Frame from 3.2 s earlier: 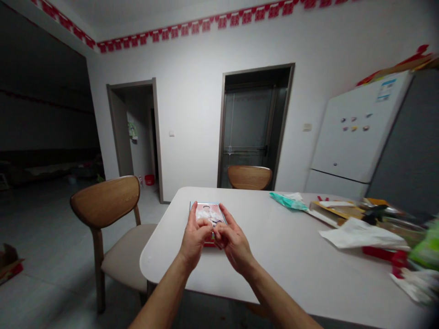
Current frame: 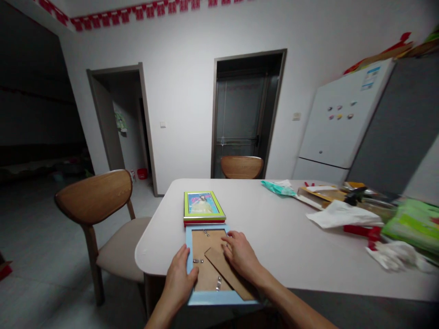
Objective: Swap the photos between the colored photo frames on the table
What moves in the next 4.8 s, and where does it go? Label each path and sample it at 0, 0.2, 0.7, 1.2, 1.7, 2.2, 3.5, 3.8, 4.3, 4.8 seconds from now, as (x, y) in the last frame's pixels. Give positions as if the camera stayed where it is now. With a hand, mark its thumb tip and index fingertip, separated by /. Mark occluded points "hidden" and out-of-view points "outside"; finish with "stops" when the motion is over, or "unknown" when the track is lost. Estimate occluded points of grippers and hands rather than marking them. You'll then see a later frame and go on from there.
light blue photo frame: (215, 260) (214, 259) (212, 261) (212, 258) (212, 259) (216, 260) (224, 256) (233, 256) stops
brown backing board with stand: (215, 260) (214, 259) (212, 260) (212, 258) (212, 259) (216, 254) (163, 259) stops
pink portrait photo with cream back: hidden hidden hidden hidden hidden hidden (221, 249) (200, 246) (193, 257) (193, 254)
left hand: (194, 266)/(191, 247) (193, 265)/(190, 247) (192, 268)/(191, 248) (192, 266)/(192, 248) (192, 267)/(190, 249) (196, 258)/(192, 247) (245, 283)/(238, 248) (188, 255)/(185, 235) (174, 272)/(171, 260) (194, 282)/(203, 259)
right hand: (223, 244)/(218, 240) (199, 257)/(196, 256) (202, 242)/(201, 244) (207, 236)/(205, 236) (216, 284)/(213, 281) (219, 258)/(211, 245) (237, 236)/(237, 221) (248, 242)/(244, 230) (250, 244)/(249, 240) (252, 242)/(249, 236)

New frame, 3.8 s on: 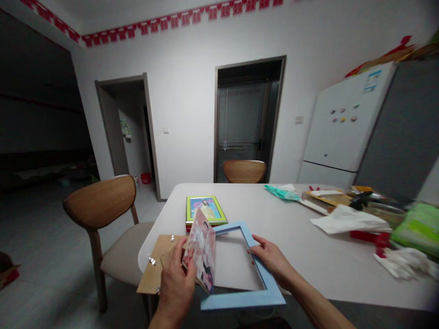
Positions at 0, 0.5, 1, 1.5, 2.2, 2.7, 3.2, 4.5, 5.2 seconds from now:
light blue photo frame: (235, 261) (235, 265) (235, 265) (239, 272) (239, 272) (232, 266) (224, 268) (217, 265) (218, 265)
brown backing board with stand: (165, 262) (165, 262) (165, 262) (165, 262) (165, 262) (167, 261) (167, 258) (217, 265) (217, 265)
pink portrait photo with cream back: (202, 250) (196, 263) (196, 260) (224, 255) (235, 263) (232, 265) (225, 267) hidden hidden
left hand: (190, 259)/(188, 240) (177, 276)/(174, 264) (197, 288)/(206, 265) (208, 260)/(208, 248) (225, 318)/(227, 281) (170, 313)/(176, 270) (154, 281)/(161, 266) (209, 320)/(212, 288) (211, 316)/(207, 277)
right hand: (251, 249)/(247, 236) (254, 251)/(252, 246) (255, 249)/(252, 242) (243, 242)/(234, 234) (243, 242)/(237, 236) (241, 247)/(239, 241) (181, 271)/(182, 258) (237, 276)/(232, 274) (237, 260)/(232, 263)

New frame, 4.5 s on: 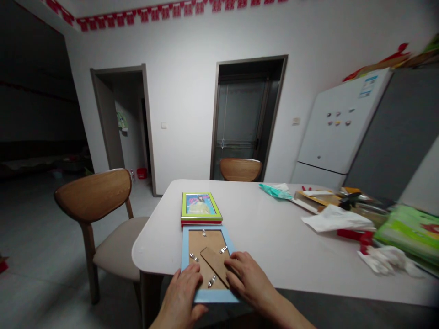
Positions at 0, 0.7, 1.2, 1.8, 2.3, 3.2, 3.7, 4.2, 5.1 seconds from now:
light blue photo frame: (210, 260) (210, 259) (209, 260) (208, 258) (210, 260) (208, 262) (219, 262) (248, 236) (257, 237)
brown backing board with stand: (210, 259) (210, 259) (209, 259) (208, 257) (210, 259) (209, 262) (219, 262) hidden hidden
left hand: (200, 311)/(204, 281) (202, 307)/(200, 271) (202, 307)/(201, 271) (204, 307)/(202, 274) (203, 310)/(201, 271) (207, 314)/(203, 272) (220, 317)/(221, 287) (243, 262)/(230, 248) (211, 242)/(207, 227)
right hand: (228, 270)/(224, 268) (230, 255)/(225, 258) (197, 259)/(193, 261) (218, 285)/(209, 291) (210, 240)/(205, 242) (203, 230)/(205, 229) (233, 233)/(230, 232) (243, 245)/(237, 237) (250, 222)/(247, 217)

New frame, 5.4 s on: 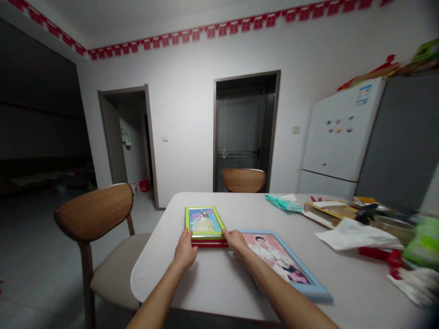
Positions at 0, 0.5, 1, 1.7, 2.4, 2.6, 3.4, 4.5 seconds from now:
lime green photo frame: (205, 222) (221, 244) (217, 292) (213, 291) stops
brown backing board with stand: hidden hidden (217, 297) (210, 293) stops
blue photo of woman in green dress: (205, 221) (219, 244) hidden hidden hidden hidden hidden hidden
left hand: (194, 247)/(192, 231) (213, 251)/(205, 230) (193, 290)/(183, 263) (188, 305)/(181, 273) stops
right hand: (221, 228)/(221, 232) (237, 241)/(243, 223) outside/(189, 328) (231, 277)/(226, 277) (190, 286)/(189, 289) (192, 283)/(191, 285) (204, 256)/(202, 257) (226, 305)/(212, 280)

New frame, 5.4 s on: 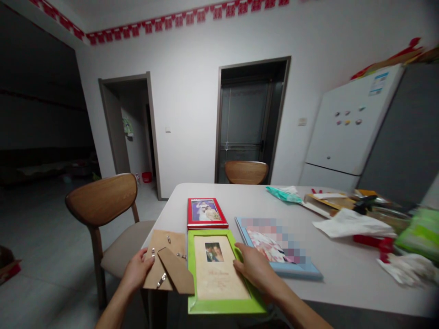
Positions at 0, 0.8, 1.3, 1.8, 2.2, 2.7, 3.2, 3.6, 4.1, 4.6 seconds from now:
blue photo of woman in green dress: (219, 266) (219, 257) (188, 254) (188, 264) (189, 265) (189, 263) (189, 251) (190, 264) (202, 251) (227, 264)
left hand: (154, 257)/(154, 250) (242, 295)/(234, 257) (177, 266)/(171, 244) (169, 287)/(166, 269) (178, 292)/(177, 269) (181, 295)/(193, 275) (184, 267)/(192, 259) (192, 294)/(203, 271) (186, 250)/(190, 243) (204, 286)/(201, 260)
right hand: (239, 260)/(236, 247) (238, 243)/(236, 224) (243, 248)/(240, 235) (240, 253)/(239, 255) (241, 255)/(238, 249) (241, 255)/(236, 250) (220, 261)/(213, 253) (210, 268)/(201, 261) (220, 247)/(212, 246) (236, 249)/(227, 240)

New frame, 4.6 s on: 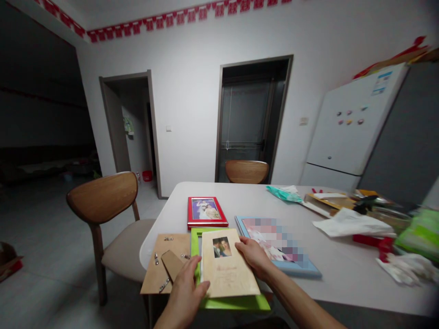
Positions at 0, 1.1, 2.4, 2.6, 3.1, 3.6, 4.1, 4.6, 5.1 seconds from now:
brown backing board with stand: (169, 262) (169, 262) (219, 267) (224, 267) (222, 264) (224, 265) (224, 264) (223, 263) (220, 263)
left hand: (204, 283)/(201, 258) (210, 327)/(209, 275) (221, 294)/(230, 288) (220, 308)/(224, 289) (215, 314)/(214, 280) (214, 312)/(214, 279) (213, 313)/(213, 278) (212, 313)/(212, 277) (212, 314)/(213, 281)
right hand: (236, 247)/(227, 238) (238, 247)/(234, 242) (249, 280)/(236, 263) (242, 283)/(232, 272) (233, 287)/(225, 287) (238, 319)/(223, 296) (241, 261)/(237, 261) (242, 261)/(238, 268) (209, 264)/(204, 263)

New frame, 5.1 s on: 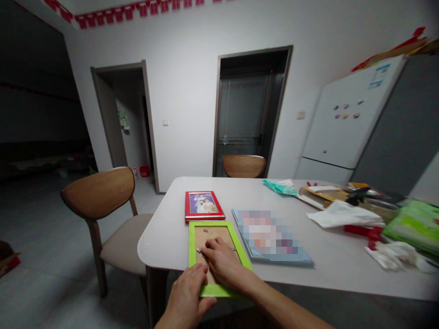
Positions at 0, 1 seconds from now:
right hand: (206, 256)/(201, 255) (208, 233)/(208, 235)

